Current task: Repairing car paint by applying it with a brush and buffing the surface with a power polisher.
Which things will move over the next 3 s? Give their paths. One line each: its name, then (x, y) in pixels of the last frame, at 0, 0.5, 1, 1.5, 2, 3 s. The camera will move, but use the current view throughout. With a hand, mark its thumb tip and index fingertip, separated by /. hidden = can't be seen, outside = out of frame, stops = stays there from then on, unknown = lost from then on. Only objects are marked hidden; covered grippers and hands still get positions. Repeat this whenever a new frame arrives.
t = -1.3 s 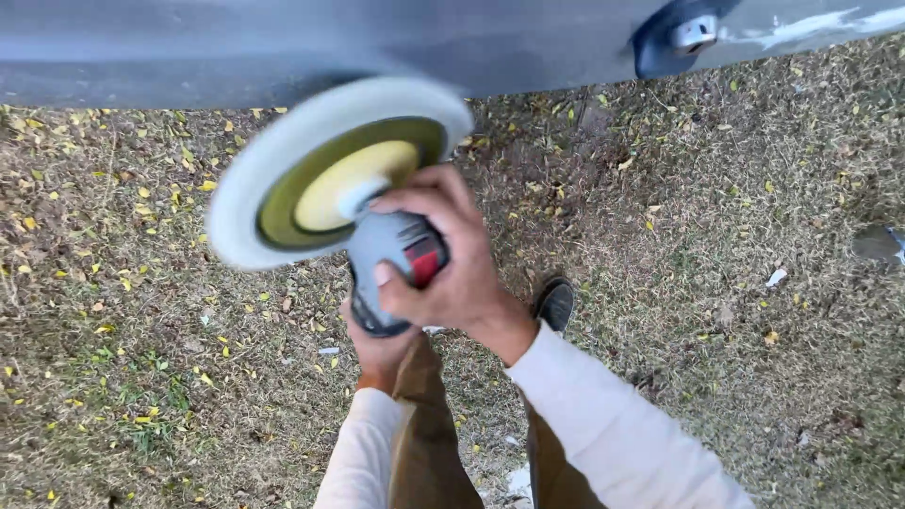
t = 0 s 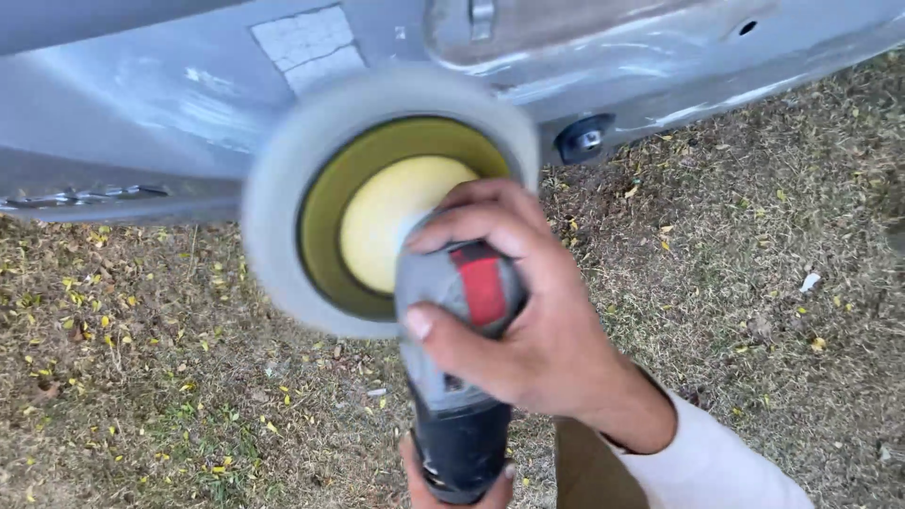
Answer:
power polisher with round buffing pad: (431, 276) (744, 193) (354, 252) (700, 171) (478, 231) (561, 237)
left hand: (507, 472)/(435, 411) (674, 435)/(600, 350) (525, 448)/(452, 379) (662, 415)/(583, 327) (569, 430)/(488, 370) (606, 430)/(523, 375)
right hand: (425, 333)/(419, 257) (821, 184)/(841, 119) (318, 304)/(306, 224) (753, 152)/(778, 77) (497, 252)/(496, 177) (560, 254)/(566, 187)

